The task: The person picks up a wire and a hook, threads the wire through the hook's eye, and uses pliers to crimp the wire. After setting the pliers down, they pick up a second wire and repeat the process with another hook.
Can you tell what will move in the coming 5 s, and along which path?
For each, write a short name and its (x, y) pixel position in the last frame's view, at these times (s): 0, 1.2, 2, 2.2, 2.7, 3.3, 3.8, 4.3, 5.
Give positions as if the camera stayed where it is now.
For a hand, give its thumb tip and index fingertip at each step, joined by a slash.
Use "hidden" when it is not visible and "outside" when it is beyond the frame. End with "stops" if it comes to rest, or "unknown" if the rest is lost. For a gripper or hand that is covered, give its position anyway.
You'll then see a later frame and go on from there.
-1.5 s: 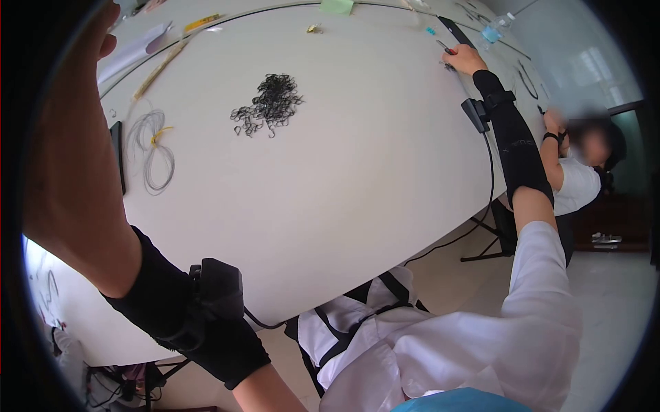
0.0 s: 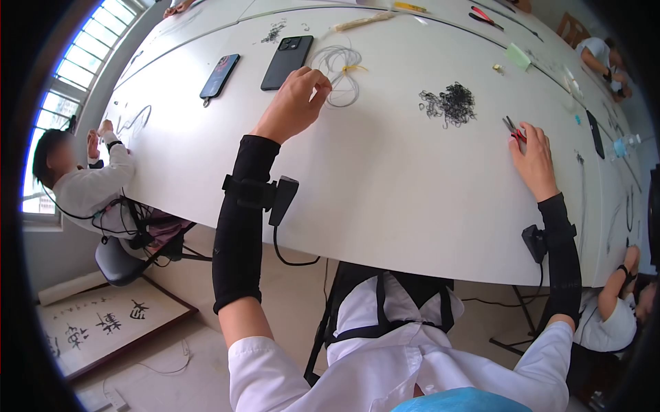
thin wire strand: hidden (333, 81) (382, 55) (408, 55) (470, 61) (517, 165) (510, 159) (506, 154) (504, 159)
left hand: (327, 88)/(326, 88) (327, 85)/(325, 83) (323, 86)/(342, 79) (327, 80)/(339, 73) outside/(449, 7) (505, 106)/(500, 108) (439, 102)/(441, 99) (452, 89)/(449, 88) (447, 81)/(446, 79)
right hand: (515, 136)/(520, 125) (339, 83)/(346, 84) (465, 37)/(444, 33) (538, 44)/(521, 36) (500, 118)/(502, 115) (537, 63)/(517, 62) (558, 65)/(537, 58) (544, 62)/(525, 57) (514, 63)/(501, 66)

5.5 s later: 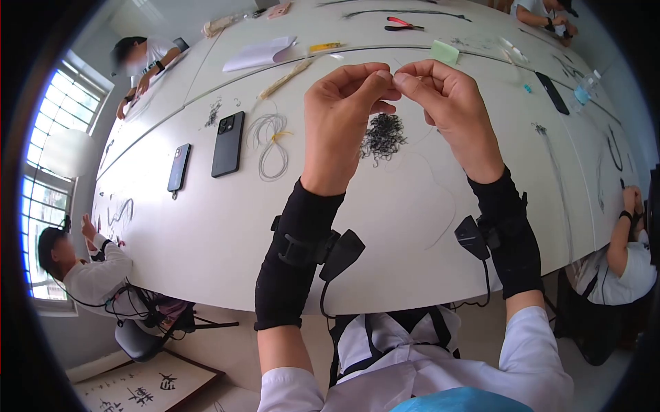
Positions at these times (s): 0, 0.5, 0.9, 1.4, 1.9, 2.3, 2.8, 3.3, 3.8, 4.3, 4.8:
small black fishhook: (392, 76) (399, 82) (399, 82) hidden hidden hidden (400, 80) (396, 73) (393, 71) (401, 87) (410, 99)
left hand: (383, 73)/(387, 72) (402, 86)/(399, 91) (400, 85)/(404, 97) (398, 83)/(408, 90) (395, 79)/(398, 85) (394, 74)/(396, 78) (394, 78)/(397, 80) (385, 71)/(392, 80) (388, 73)/(394, 80) (397, 82)/(394, 89) (407, 88)/(406, 109)
right hand: (402, 76)/(400, 81) (406, 76)/(401, 79) (408, 74)/(398, 85) (413, 68)/(399, 73) (409, 72)/(396, 80) (413, 73)/(400, 84) (410, 84)/(401, 91) (412, 78)/(400, 90) (408, 78)/(395, 93) (412, 73)/(402, 70) (410, 87)/(405, 85)

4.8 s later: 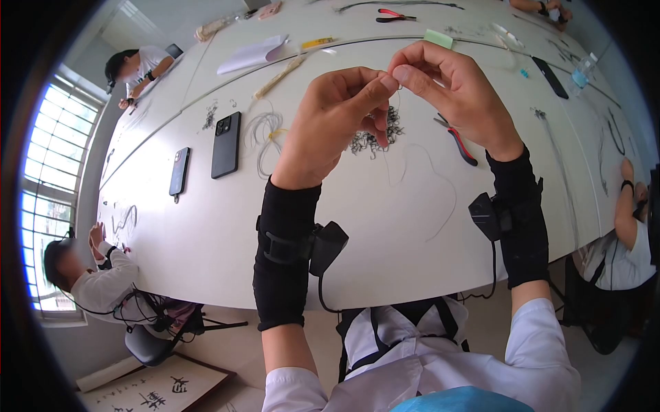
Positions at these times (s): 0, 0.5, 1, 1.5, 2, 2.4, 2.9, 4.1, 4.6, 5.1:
thin wire strand: (412, 145) (414, 145) (410, 145) (378, 68) (412, 71) (410, 79) (402, 164) (404, 169) stops
small black fishhook: (399, 87) (402, 84) (401, 89) (399, 94) (398, 99) (407, 105) (379, 99) hidden hidden hidden
left hand: (394, 75)/(397, 97) (394, 73)/(400, 92) (378, 68)/(386, 81) (301, 101)/(298, 106) (386, 103)/(385, 100) (395, 109)/(395, 102) (366, 105)/(364, 99) (371, 112)/(363, 104) (370, 114)/(363, 108) (375, 113)/(374, 107)
right hand: (398, 75)/(394, 73) (401, 69)/(394, 74) (395, 80)/(385, 72) (490, 31)/(470, 22) (428, 76)/(403, 69) (427, 83)/(398, 76) (403, 89)/(383, 76) (402, 107)/(408, 109) (404, 113)/(410, 112) (393, 100)/(396, 111)

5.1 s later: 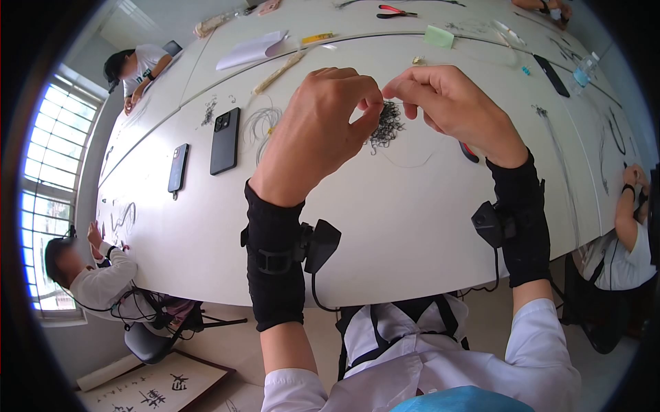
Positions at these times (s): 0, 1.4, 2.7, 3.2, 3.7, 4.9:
thin wire strand: (404, 166) (402, 167) (417, 127) (403, 141) (403, 164) (402, 141)
small black fishhook: hidden (381, 80) (382, 58) (379, 57) (405, 76) (388, 67)
left hand: (375, 107)/(374, 101) (371, 92)/(370, 84) (373, 71)/(367, 65) (367, 65)/(361, 60) (390, 82)/(389, 72) (377, 73)/(372, 71)
right hand: (394, 94)/(397, 105) (390, 81)/(386, 89) (393, 64)/(388, 69) (395, 80)/(402, 73) (405, 63)/(399, 64) (400, 76)/(405, 74)

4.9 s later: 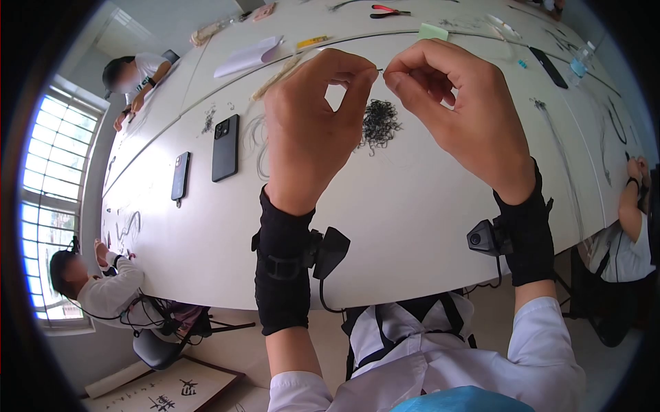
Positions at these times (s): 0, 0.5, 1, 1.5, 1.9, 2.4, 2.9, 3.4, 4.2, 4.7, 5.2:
thin wire strand: (397, 144) (388, 160) (396, 155) (402, 156) (408, 164) (403, 164) (405, 153) (404, 160) (407, 149) (406, 152) (416, 153)
small black fishhook: (379, 70) (377, 66) (381, 65) (394, 74) (390, 70) (384, 65) (398, 70) (385, 67) (399, 70) (376, 59) (374, 60)
left hand: (369, 77)/(364, 75) (366, 74)/(361, 67) (372, 74)/(367, 70) (381, 81)/(379, 75) (382, 84)/(378, 80) (371, 73)/(370, 69) (384, 80)/(386, 76) (372, 75)/(371, 71) (386, 81)/(381, 72) (367, 65)/(362, 61) (359, 63)/(370, 59)
right hand: (392, 79)/(397, 76) (383, 86)/(386, 85) (389, 78)/(390, 78) (398, 72)/(400, 70) (399, 79)/(405, 72) (393, 85)/(397, 81) (403, 59)/(401, 61) (398, 90)/(400, 81) (395, 73)/(392, 81) (389, 75)/(364, 78) (384, 67)/(376, 75)

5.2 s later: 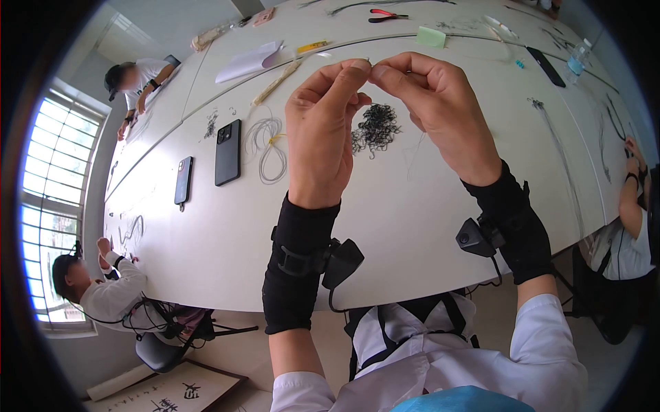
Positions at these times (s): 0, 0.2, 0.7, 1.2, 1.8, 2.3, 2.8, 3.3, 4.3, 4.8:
red and black pliers: (452, 134) (452, 134) (452, 134) (452, 134) (438, 98) (263, 101) (277, 90) hidden (460, 19) (392, 43)
thin wire strand: (412, 154) (417, 150) (418, 150) (309, 93) (292, 102) (310, 100) (321, 98) (317, 96) (309, 92) (361, 82)
left hand: (356, 69)/(367, 65) (356, 69)/(370, 64) (351, 67)/(364, 71) (267, 55)/(278, 58) (250, 56)/(264, 59) (282, 51)/(293, 57) (298, 56)/(306, 59) (321, 65)/(324, 69) (273, 60)/(285, 66) (341, 62)/(353, 64)
right hand: (379, 72)/(373, 80) (384, 74)/(378, 81) (378, 77)/(373, 84) (446, 128)/(455, 94) (446, 103)/(454, 98) (338, 88)/(358, 61) (357, 64)/(380, 53) unknown

